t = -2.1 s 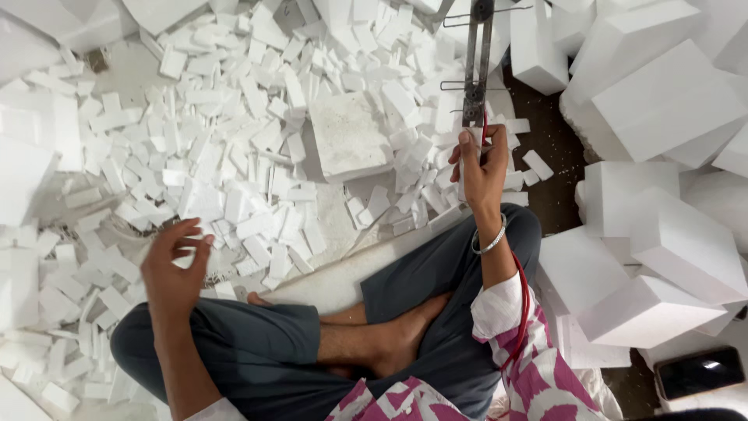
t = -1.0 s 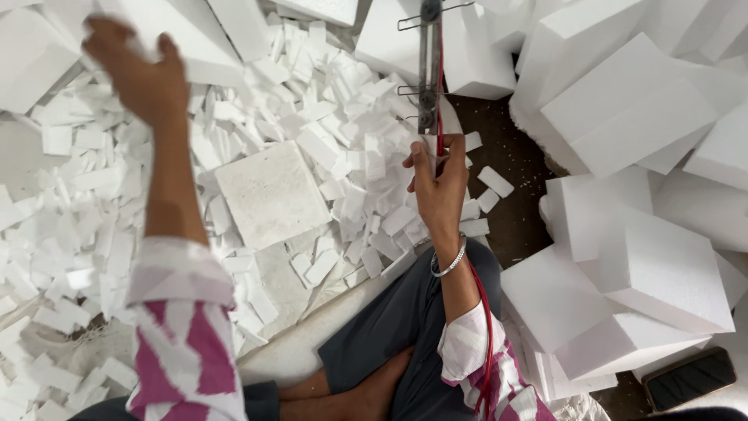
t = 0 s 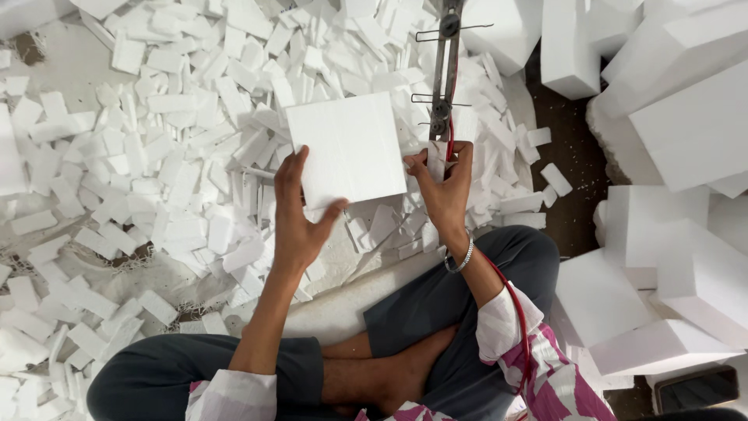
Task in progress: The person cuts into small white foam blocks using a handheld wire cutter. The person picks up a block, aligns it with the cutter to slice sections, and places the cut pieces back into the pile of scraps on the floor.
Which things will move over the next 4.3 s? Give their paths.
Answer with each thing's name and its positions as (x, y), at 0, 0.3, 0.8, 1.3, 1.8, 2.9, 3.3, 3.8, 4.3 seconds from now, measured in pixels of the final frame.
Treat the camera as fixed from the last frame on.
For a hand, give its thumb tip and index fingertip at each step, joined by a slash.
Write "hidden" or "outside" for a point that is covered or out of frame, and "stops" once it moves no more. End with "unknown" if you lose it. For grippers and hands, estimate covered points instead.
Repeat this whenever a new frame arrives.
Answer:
handheld wire cutter with red cable: (444, 88) (438, 86) (432, 79) (451, 88) (400, 125) (378, 133) (360, 138) (340, 142) (330, 144)
square white foam block: (346, 150) (350, 150) (352, 148) (354, 142) (352, 139) stops
left hand: (340, 195)/(300, 148) (365, 201)/(315, 150) (368, 199)/(315, 157) (371, 193)/(317, 148) (372, 189)/(318, 145) (368, 189)/(310, 143) (366, 186)/(307, 142) (364, 190)/(302, 143) (358, 188)/(301, 140)
right hand: (412, 158)/(438, 150) (412, 157)/(434, 149) (412, 149)/(434, 143) (447, 165)/(456, 165) (413, 199)/(423, 189) (393, 203)/(408, 195) (379, 206)/(392, 199) (362, 211)/(376, 202) (354, 211)/(364, 202)

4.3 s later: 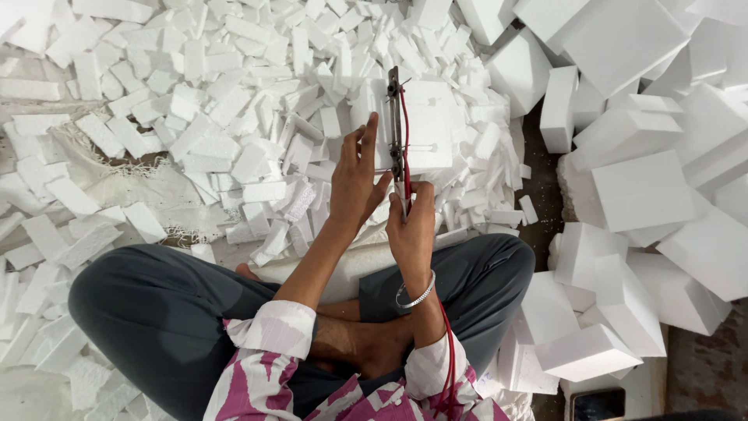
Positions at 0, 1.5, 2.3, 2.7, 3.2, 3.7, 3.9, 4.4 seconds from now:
handheld wire cutter with red cable: (396, 126) (539, 131) (560, 138) (565, 138) (517, 126) (453, 120) (455, 116) (441, 124)
square white foam block: (408, 125) (397, 200) (418, 111) (436, 110) (416, 126) (407, 121) stops
left hand: (387, 175)/(370, 113) (360, 143)/(351, 130) (368, 141)/(337, 95) (418, 178)/(434, 119) (392, 178)/(399, 154) (390, 170)/(385, 151) stops
right hand: (394, 192)/(407, 187) (508, 180)/(514, 181) (522, 182)/(527, 185) (527, 182)/(532, 184) (497, 185)/(503, 181) (457, 189)/(465, 179) (459, 187)/(467, 176) (442, 185)/(452, 177)

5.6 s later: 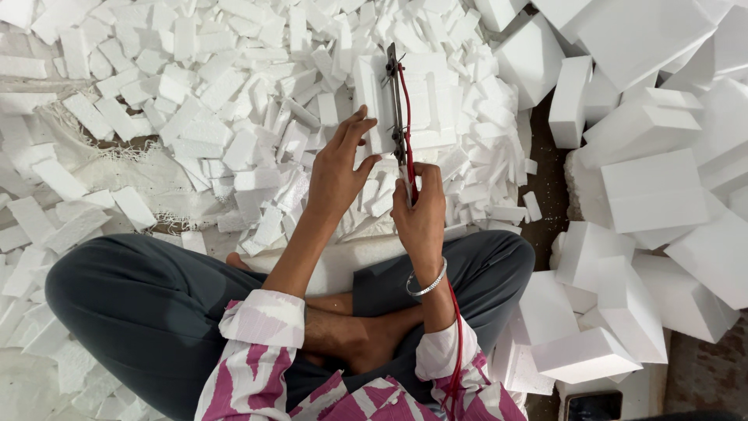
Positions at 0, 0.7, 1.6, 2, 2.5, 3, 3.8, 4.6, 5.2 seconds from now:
handheld wire cutter with red cable: (396, 108) (523, 82) (528, 96) (562, 113) (580, 111) (572, 106) (508, 106) (500, 100) (522, 94)
square white foam block: (404, 102) (405, 104) (150, 141) hidden hidden hidden hidden hidden hidden
square white foam block: hidden hidden outside outside outside outside (412, 128) (414, 126) (412, 121)
left hand: (380, 158)/(373, 120) (386, 159)/(371, 119) (279, 182)/(263, 147) outside (357, 94)/(361, 53) outside (365, 155)/(348, 128) (377, 161)/(356, 124) (379, 153)/(353, 115)
right hand: (399, 179)/(410, 169) (489, 151)/(500, 151) (490, 157)/(501, 161) (524, 162)/(528, 167) (536, 158)/(538, 162) (533, 154)/(533, 160) (473, 164)/(480, 166) (456, 155)/(478, 157) (492, 161)/(499, 162)

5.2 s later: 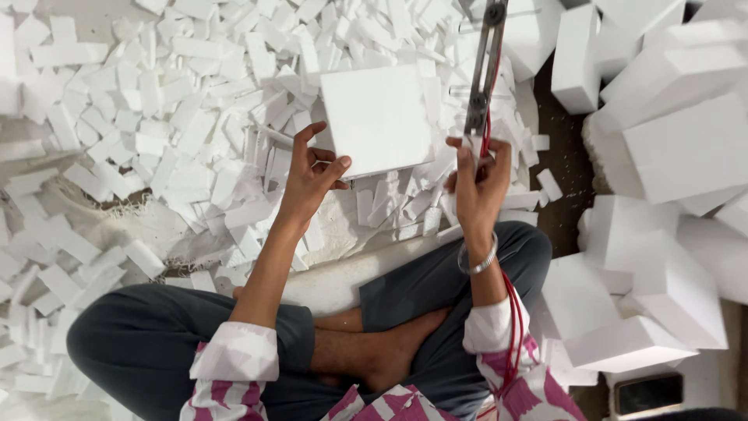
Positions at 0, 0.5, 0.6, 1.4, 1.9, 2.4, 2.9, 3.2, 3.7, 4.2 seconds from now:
handheld wire cutter with red cable: (484, 70) (428, 113) (427, 112) (413, 118) (414, 118) (391, 124) (372, 124) (366, 126) (412, 106) (568, 94)
square white foam block: (376, 120) (378, 121) (380, 119) (379, 118) (381, 116) (384, 118) (385, 118) (384, 119) (378, 122) (366, 147)
left hand: (348, 160)/(322, 125) (354, 157)/(329, 125) (354, 156)/(331, 124) (358, 156)/(336, 126) (360, 155)/(338, 127) (361, 156)/(340, 128) (363, 155)/(341, 128) (363, 156)/(340, 128) (358, 155)/(338, 131) (313, 142)/(311, 123)
right hand: (465, 148)/(475, 146) (431, 190)/(442, 181) (430, 190)/(440, 180) (419, 189)/(428, 181) (417, 190)/(428, 181) (397, 195)/(409, 185) (384, 200)/(395, 188) (379, 201)/(390, 189) (417, 199)/(422, 181) (529, 164)/(543, 161)

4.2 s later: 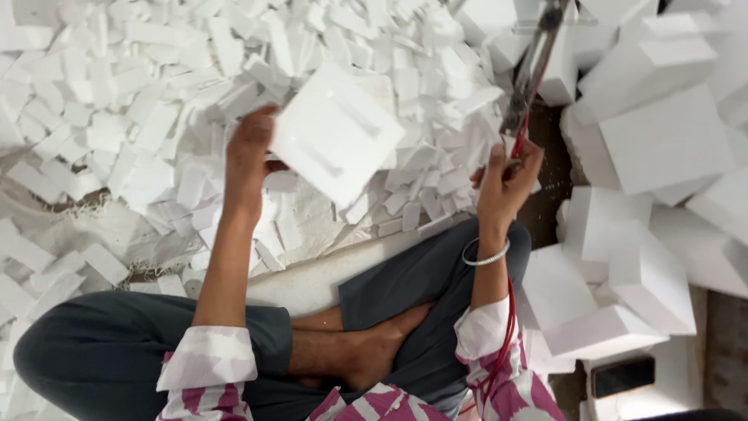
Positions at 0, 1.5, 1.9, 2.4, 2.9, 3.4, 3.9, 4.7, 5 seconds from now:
handheld wire cutter with red cable: (532, 76) (485, 67) (384, 99) (377, 103) (368, 111) (346, 117) (331, 121) (324, 116) (399, 70)
square white foam block: (337, 133) (340, 117) (337, 119) (337, 118) (340, 115) (340, 114) (340, 114) (337, 110) (331, 113)
left hand: (280, 129)/(277, 109) (307, 133)/(281, 105) (310, 134)/(280, 104) (310, 134)/(280, 104) (307, 135)/(281, 103) (308, 136)/(283, 105) (309, 134)/(282, 102) (307, 131)/(281, 102) (294, 132)/(268, 101)
right hand: (498, 146)/(510, 143) (463, 148)/(475, 142) (402, 179)/(411, 169) (396, 177)/(406, 166) (384, 183)/(395, 173) (366, 189)/(378, 178) (354, 195)/(365, 182) (348, 196)/(359, 186) (402, 174)/(411, 167)

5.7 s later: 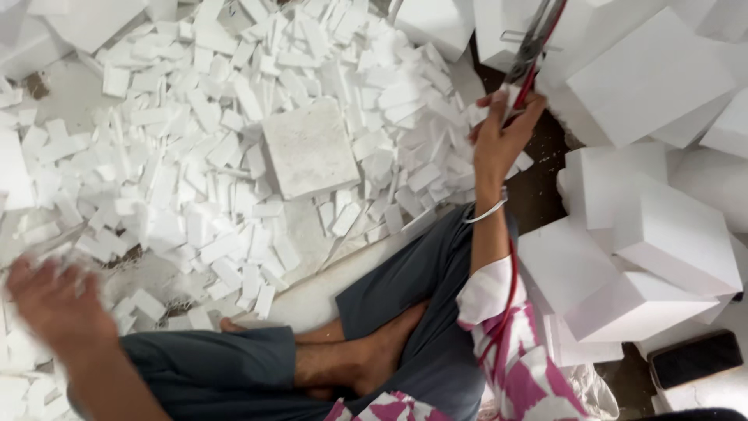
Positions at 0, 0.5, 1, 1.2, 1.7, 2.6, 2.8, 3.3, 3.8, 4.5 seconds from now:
handheld wire cutter with red cable: (538, 35) (497, 28) (505, 34) (508, 32) (448, 64) (329, 123) (326, 127) (329, 133) (305, 142) (285, 151)
square white foam block: hidden hidden outside (278, 69) (311, 147) (307, 137) (309, 136) stops
left hand: (47, 275)/(43, 258) outside outside (240, 106)/(244, 108) (275, 168)/(267, 164) (288, 165)/(275, 159) (289, 164)/(278, 159) (284, 162)/(279, 154) (286, 162)/(274, 142) (288, 161)/(277, 143)
right hand: (500, 93)/(512, 94) (474, 94)/(485, 100) (479, 94)/(490, 98) (478, 96)/(490, 101) (434, 143)/(446, 147) (348, 194)/(357, 180) (347, 194)/(356, 182) (346, 201)/(358, 188) (324, 207)/(335, 196) (308, 212)/(316, 201)

